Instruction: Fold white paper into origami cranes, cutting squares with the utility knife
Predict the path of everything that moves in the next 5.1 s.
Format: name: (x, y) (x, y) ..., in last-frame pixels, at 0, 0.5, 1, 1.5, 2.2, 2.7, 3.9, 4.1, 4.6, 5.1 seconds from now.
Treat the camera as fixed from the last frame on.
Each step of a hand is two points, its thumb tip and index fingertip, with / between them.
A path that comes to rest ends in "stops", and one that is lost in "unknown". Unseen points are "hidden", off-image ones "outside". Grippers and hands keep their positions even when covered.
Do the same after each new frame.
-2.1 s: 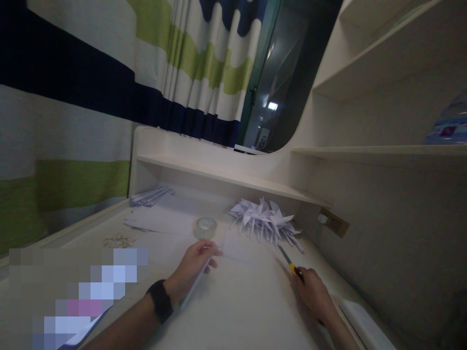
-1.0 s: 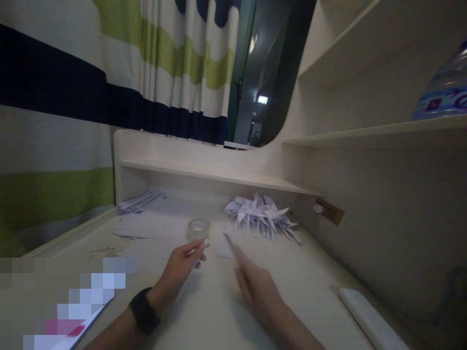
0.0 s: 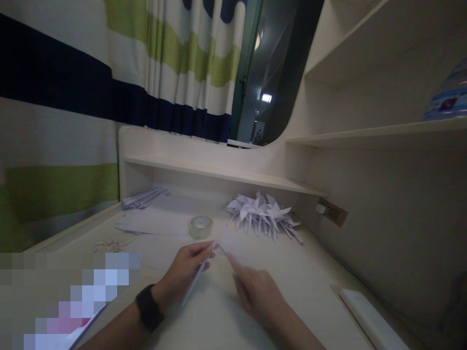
yellow utility knife: (238, 271) (238, 271) (238, 271) (237, 271) (238, 275) (236, 275) (235, 275) (235, 293) (236, 291) (249, 269)
rolled white paper stick: (197, 275) (197, 275) (197, 275) (197, 275) (203, 255) (203, 255) (208, 251) (208, 247) (208, 249) (209, 251)
left hand: (215, 247)/(220, 245) (215, 246)/(219, 246) (215, 246)/(218, 245) (214, 247)/(218, 245) (213, 249)/(219, 248) (212, 249)/(218, 245) (210, 249)/(219, 244) (209, 248)/(218, 242) (205, 250)/(218, 240) (210, 252)/(218, 254)
right hand: (237, 280)/(229, 253) (238, 281)/(228, 254) (238, 281)/(228, 255) (238, 281)/(228, 254) (241, 285)/(227, 257) (239, 286)/(226, 258) (239, 282)/(225, 257) (225, 276)/(223, 252) (227, 276)/(224, 250) (249, 275)/(229, 258)

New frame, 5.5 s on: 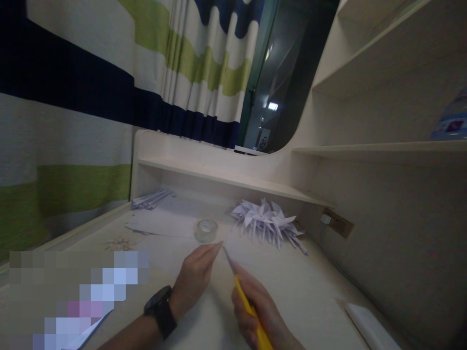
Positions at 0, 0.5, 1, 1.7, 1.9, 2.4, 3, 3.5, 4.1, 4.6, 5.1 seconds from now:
yellow utility knife: (244, 299) (248, 276) (282, 273) (284, 279) (284, 278) (296, 289) stops
rolled white paper stick: (216, 253) (216, 251) (207, 269) (205, 282) (206, 284) (226, 282) (228, 291) (232, 291) (289, 261) (286, 263) (282, 264)
white paper square: (241, 249) (241, 249) (241, 249) (241, 249) (241, 249) (241, 249) (241, 249) (241, 249) (245, 254) (225, 280) (228, 295)
left hand: (212, 257)/(227, 247) (218, 252)/(224, 244) (224, 251)/(222, 252) (225, 257)/(226, 264) (227, 262)/(229, 266) (228, 278)/(231, 289) (225, 286)/(230, 293) (230, 286)/(232, 293) (239, 264)/(241, 262) (224, 301)/(232, 293) (224, 273)/(224, 280)
right hand: (240, 275)/(227, 260) (252, 284)/(232, 262) (280, 272)/(268, 254) (281, 279)/(268, 262) (279, 277)/(269, 262) (236, 279)/(239, 288) (237, 295)/(236, 298) (240, 291)/(240, 300) (294, 262)/(297, 273) (245, 279)/(248, 278) (245, 290)/(246, 287)

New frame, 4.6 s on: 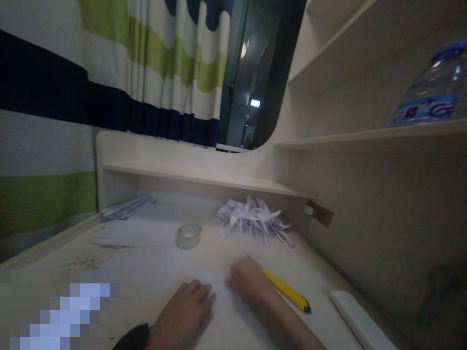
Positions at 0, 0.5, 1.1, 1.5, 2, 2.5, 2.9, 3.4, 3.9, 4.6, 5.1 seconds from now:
yellow utility knife: (281, 286) (281, 286) (281, 286) (281, 286) (281, 286) (281, 286) (281, 286) (278, 279) (276, 286) (267, 315) (265, 323)
rolled white paper stick: (267, 259) (254, 265) stops
white paper square: (207, 288) (211, 304) (209, 320) (201, 320) (206, 323) (223, 305) (207, 308) (210, 294) (209, 316) (220, 332) (217, 334)
left hand: (207, 310)/(216, 301) (206, 280)/(206, 287) (207, 296)/(201, 309) (199, 296)/(193, 305) (199, 302)/(197, 309) (199, 268)/(197, 277) (201, 287)/(198, 295) (180, 310)/(204, 298) (208, 309)/(217, 290) (215, 312)/(220, 316) (216, 314)/(223, 311)
right hand: (230, 282)/(234, 281) (230, 294)/(232, 290) (223, 298)/(221, 304) (248, 298)/(245, 302) (223, 304)/(225, 310) (238, 289)/(241, 296) (237, 286)/(238, 293) (269, 272)/(268, 266) (278, 286)/(265, 272) (264, 329)/(261, 324) (266, 331)/(256, 319)

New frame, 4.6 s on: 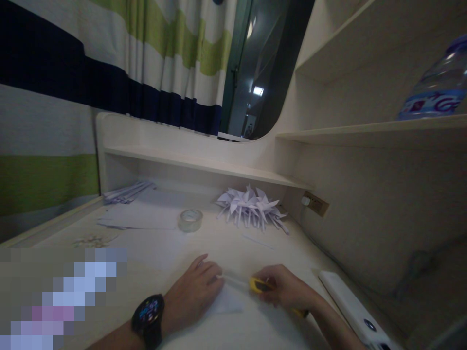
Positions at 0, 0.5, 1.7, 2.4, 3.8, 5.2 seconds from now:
yellow utility knife: (264, 288) (262, 294) (253, 305) (254, 309) (250, 304) (280, 322)
white paper square: (222, 300) (219, 303) (222, 313) hidden (221, 316) (214, 303)
left hand: (217, 285)/(221, 289) (217, 287)/(224, 285) (222, 308)/(235, 299) unknown
right hand: (261, 299)/(257, 296) (261, 301)/(253, 292) (253, 312)/(247, 309) (252, 318)/(247, 316) (246, 312)/(243, 308) (277, 328)/(272, 327)

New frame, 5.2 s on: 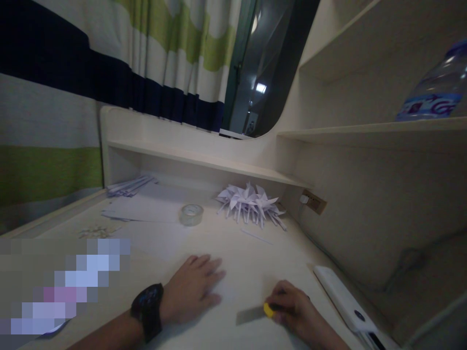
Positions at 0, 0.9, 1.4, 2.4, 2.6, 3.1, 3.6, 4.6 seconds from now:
yellow utility knife: (274, 308) (274, 296) (279, 280) (260, 282) (267, 280) (264, 289) (267, 290) (271, 296)
white paper square: (213, 291) (188, 295) (206, 255) (206, 279) (206, 285) (201, 298) (203, 292) (205, 290)
left hand: (218, 299)/(227, 275) (202, 279)/(199, 268) (205, 240)/(210, 244) (208, 253)/(210, 243) (208, 263)/(210, 256) (207, 277)/(211, 264) (206, 268)/(204, 262) (206, 265)/(207, 263)
right hand: (271, 315)/(267, 314) (271, 302)/(264, 296) (273, 262)/(263, 266) (241, 269)/(244, 275) (252, 266)/(249, 269) (261, 296)/(247, 277) (261, 292)/(250, 272) (263, 296)/(250, 276)

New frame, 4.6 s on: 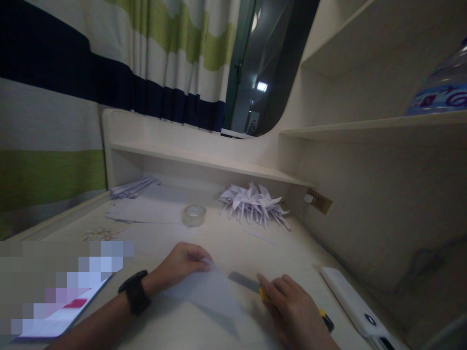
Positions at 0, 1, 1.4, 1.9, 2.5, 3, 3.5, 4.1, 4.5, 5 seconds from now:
yellow utility knife: (277, 299) (262, 290) (247, 284) (243, 284) (245, 290) (245, 292) (244, 294) (244, 294) (243, 295) (265, 297)
white paper square: (209, 294) (207, 288) (203, 286) (210, 287) (212, 289) (213, 290) (214, 293) (215, 293) (215, 291) (210, 270)
left hand: (210, 268)/(210, 265) (209, 263)/(210, 256) (205, 258)/(206, 243) (209, 296)/(224, 280) unknown
right hand: (269, 300)/(255, 279) (265, 302)/(254, 288) (245, 295)/(241, 286) (236, 296)/(235, 287) (246, 297)/(239, 293) (241, 299)/(238, 296) (239, 299)/(237, 298) (238, 301)/(238, 299) (240, 301)/(236, 295) (263, 304)/(255, 299)

